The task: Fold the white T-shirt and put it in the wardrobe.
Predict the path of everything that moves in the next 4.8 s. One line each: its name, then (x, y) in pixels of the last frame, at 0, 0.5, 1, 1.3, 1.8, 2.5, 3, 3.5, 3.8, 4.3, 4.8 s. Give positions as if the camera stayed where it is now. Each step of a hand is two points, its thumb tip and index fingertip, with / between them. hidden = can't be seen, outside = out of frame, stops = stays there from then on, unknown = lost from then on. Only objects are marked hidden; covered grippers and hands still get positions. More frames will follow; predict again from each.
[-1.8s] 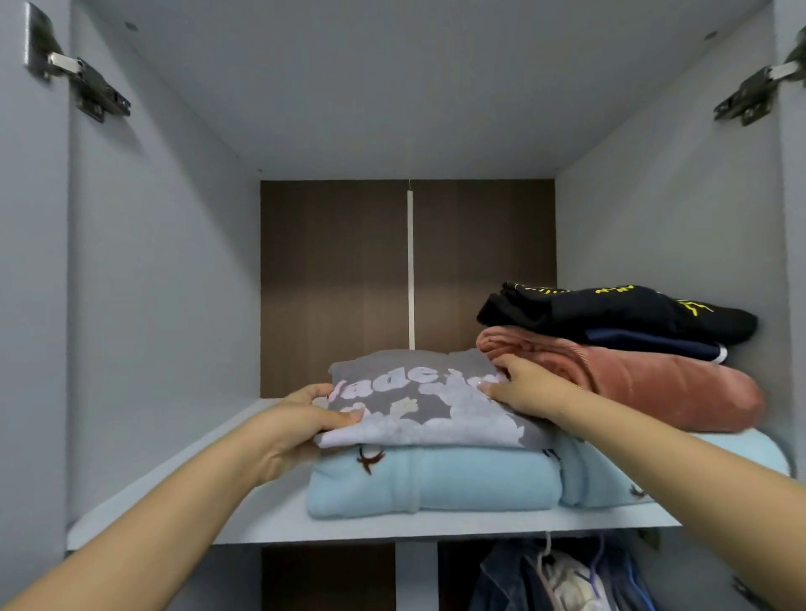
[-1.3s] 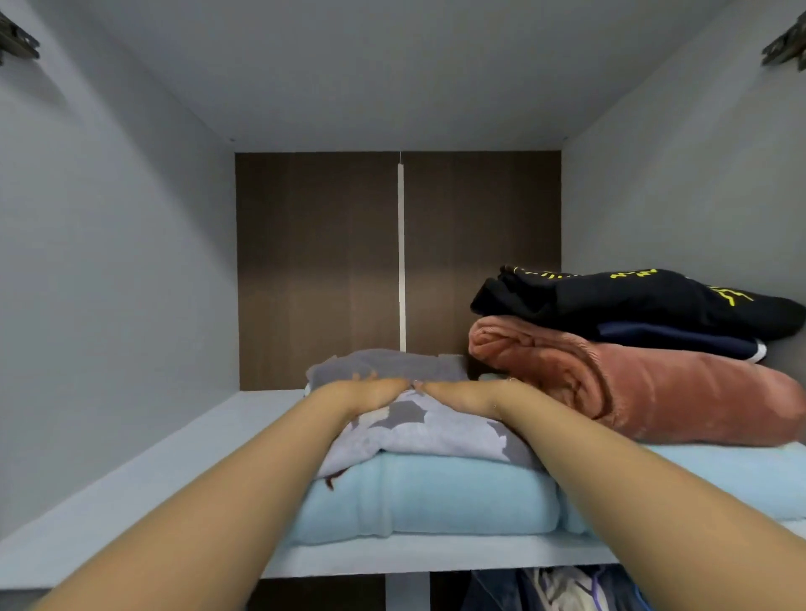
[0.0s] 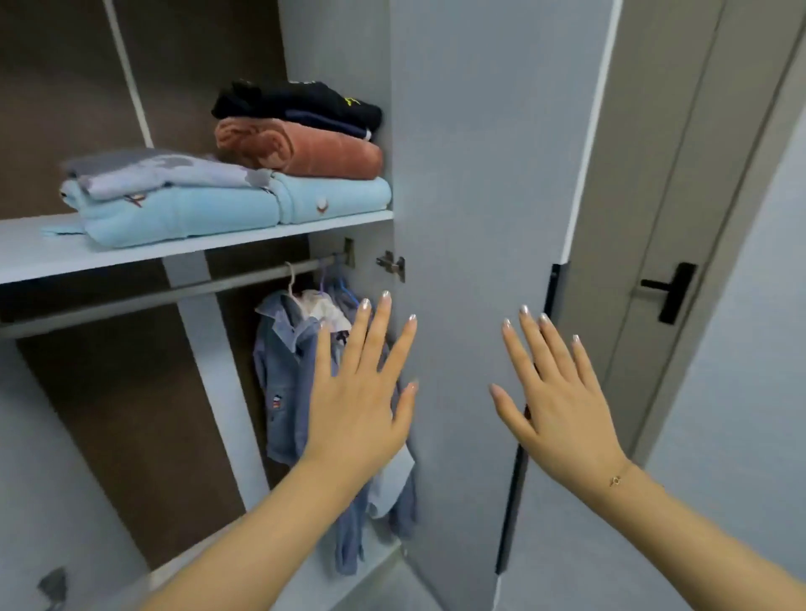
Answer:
left hand: (410, 382)/(404, 319) outside outside outside outside outside outside outside outside unknown
right hand: (496, 382)/(508, 325) outside outside outside outside outside outside outside unknown

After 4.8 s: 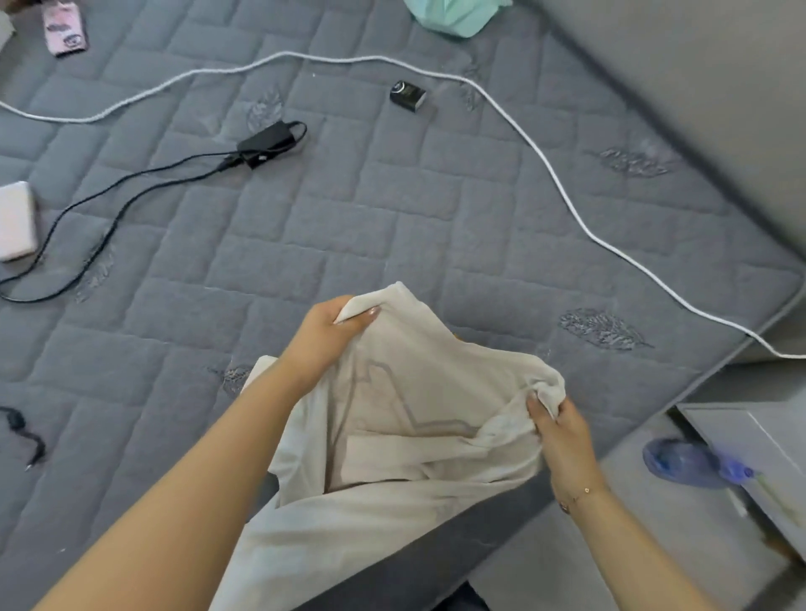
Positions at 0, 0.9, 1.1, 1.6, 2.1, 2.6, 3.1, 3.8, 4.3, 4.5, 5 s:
white printed T-shirt: (397, 447) (564, 275) (560, 274) (546, 312) (539, 303) (527, 319) (527, 330) (487, 340) (477, 319) (471, 316) (458, 332)
left hand: (376, 308)/(382, 313) (549, 245)/(544, 225) (551, 317)/(527, 294) (608, 395)/(602, 393) (453, 389)/(434, 381) (475, 491)/(460, 482) (398, 444)/(400, 426) (340, 346)/(322, 343) (308, 332)/(297, 348) (299, 355)/(284, 374) (263, 397)/(249, 405)
right hand: (528, 392)/(523, 384) (663, 270)/(662, 262) (645, 288)/(645, 288) (636, 329)/(635, 343) (504, 384)/(490, 362) (523, 433)/(498, 435) (431, 326)/(442, 323) (407, 248)/(408, 220) (410, 151)/(416, 145) (408, 194)/(403, 168) (409, 386)/(390, 361)

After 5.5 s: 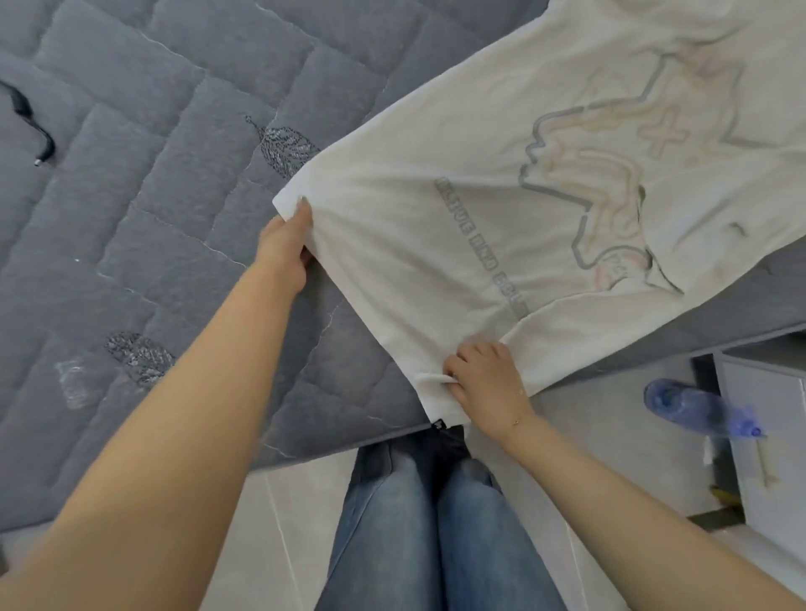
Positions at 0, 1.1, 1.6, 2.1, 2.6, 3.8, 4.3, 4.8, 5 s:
white printed T-shirt: (567, 189) (443, 199) (424, 216) (509, 204) (513, 189) (563, 235) (574, 245) (562, 244) (539, 254)
left hand: (308, 197)/(313, 203) (176, 110)/(182, 102) (224, 256)/(196, 239) (438, 334)/(447, 323) (550, 287)/(532, 267) (530, 365)/(516, 388) (509, 392)/(514, 383) (428, 400)/(442, 389) (402, 428)/(411, 434)
right hand: (449, 381)/(445, 369) (366, 486)/(372, 477) (324, 464)/(334, 458) (498, 441)/(498, 428) (675, 266)/(667, 245) (741, 266)/(733, 271) (758, 250)/(741, 254) (757, 284)/(749, 282) (709, 357)/(713, 346)

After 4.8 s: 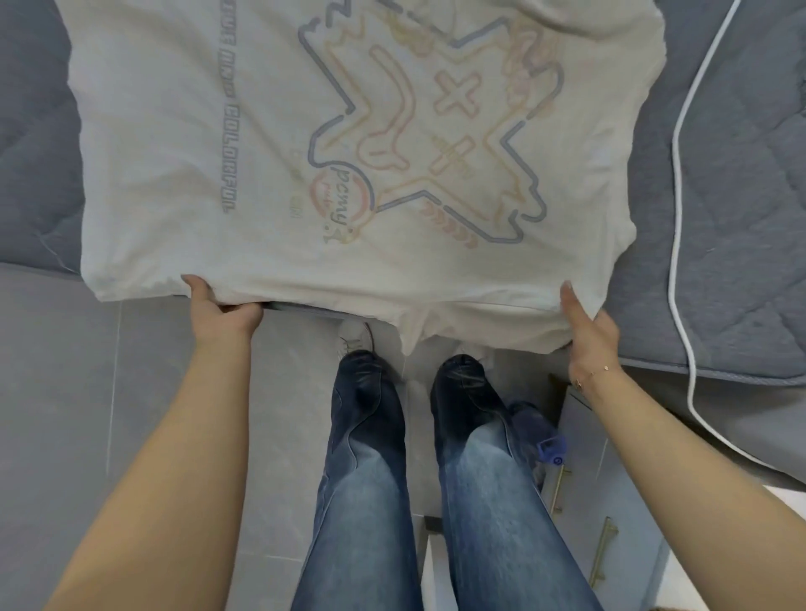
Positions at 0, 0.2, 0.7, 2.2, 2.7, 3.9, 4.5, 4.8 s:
white printed T-shirt: (365, 139) (351, 148) (314, 102) (332, 50) (367, 29) outside (392, 33) (392, 32)
left hand: (198, 253)/(223, 253) (183, 283)/(179, 286) (122, 244)/(89, 250) (339, 200)/(344, 164) (386, 132)/(374, 133) (420, 147)/(400, 129) (379, 221)/(385, 236) (392, 219)/(369, 230)
right hand: (561, 285)/(565, 287) (502, 343)/(510, 336) (547, 302)/(530, 294) (520, 190)/(518, 131) (555, 55)/(574, 76) (573, 195)/(537, 180) (603, 244)/(608, 249) (603, 251)/(618, 231)

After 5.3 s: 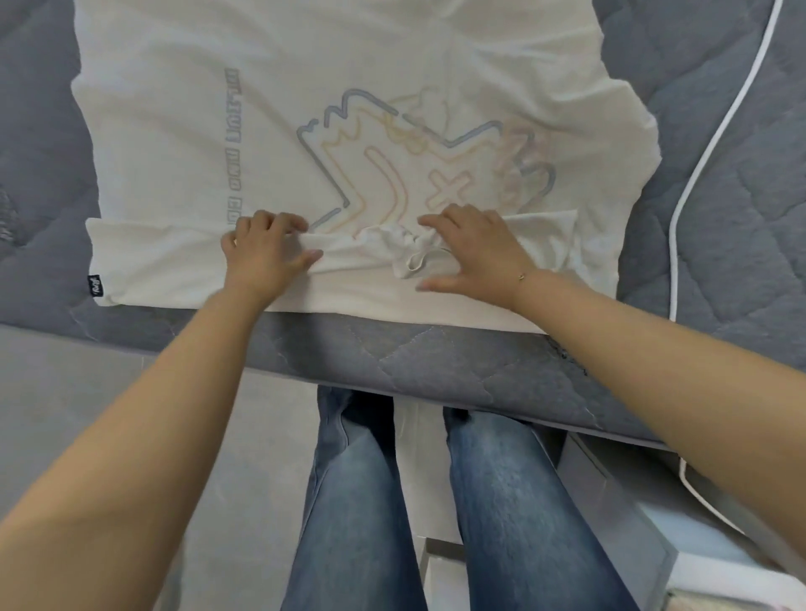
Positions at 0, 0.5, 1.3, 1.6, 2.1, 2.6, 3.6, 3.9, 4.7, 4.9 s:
white printed T-shirt: (359, 157) (349, 163) (330, 155) (330, 156) (338, 137) (359, 159) (338, 204) (342, 191) (370, 183) (361, 183)
left hand: (315, 250)/(300, 229) (275, 245)/(252, 232) (139, 221)/(138, 197) (219, 274)/(220, 234) (182, 94)/(170, 48) (208, 24)/outside (129, 188)/(144, 178) (263, 142)/(267, 138) (423, 82)/(450, 88) (457, 192)/(461, 197)
right hand: (424, 278)/(427, 224) (403, 342)/(405, 301) (327, 303)/(318, 319) (323, 305)/(316, 321) (308, 162)/(312, 155) (352, 5)/outside (355, 224)/(343, 202) (418, 160)/(406, 142) (577, 67)/(575, 66) (553, 201)/(553, 200)

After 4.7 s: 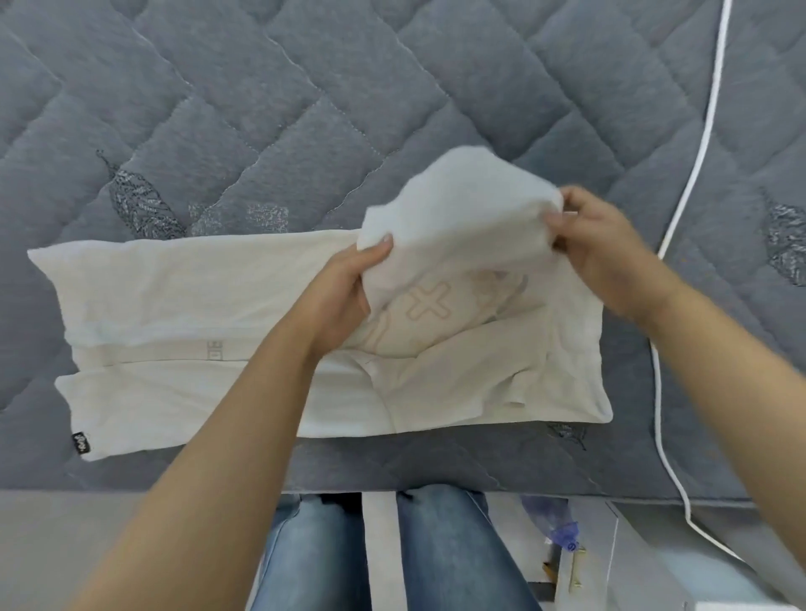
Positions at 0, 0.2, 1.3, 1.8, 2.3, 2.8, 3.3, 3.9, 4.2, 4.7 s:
white printed T-shirt: (353, 340) (343, 330) (359, 330) (421, 356) (436, 386) (191, 401) (169, 355) (159, 367) (163, 362) (151, 367)
left hand: (391, 237)/(418, 232) (439, 328)/(443, 322) (509, 322)/(525, 279) (584, 239)/(576, 222) (620, 247)/(617, 245) (188, 274)/(230, 259) (7, 287)/outside (52, 436)/(37, 453) (82, 426)/(99, 430) (187, 449)/(180, 443)
right hand: (538, 213)/(536, 210) (533, 325)/(532, 312) (574, 292)/(568, 320) (566, 439)/(564, 432) (605, 401)/(603, 395) (219, 485)/(235, 484) (59, 447)/(70, 434) (137, 302)/(138, 293) (58, 289)/(70, 260) (145, 294)/(131, 317)

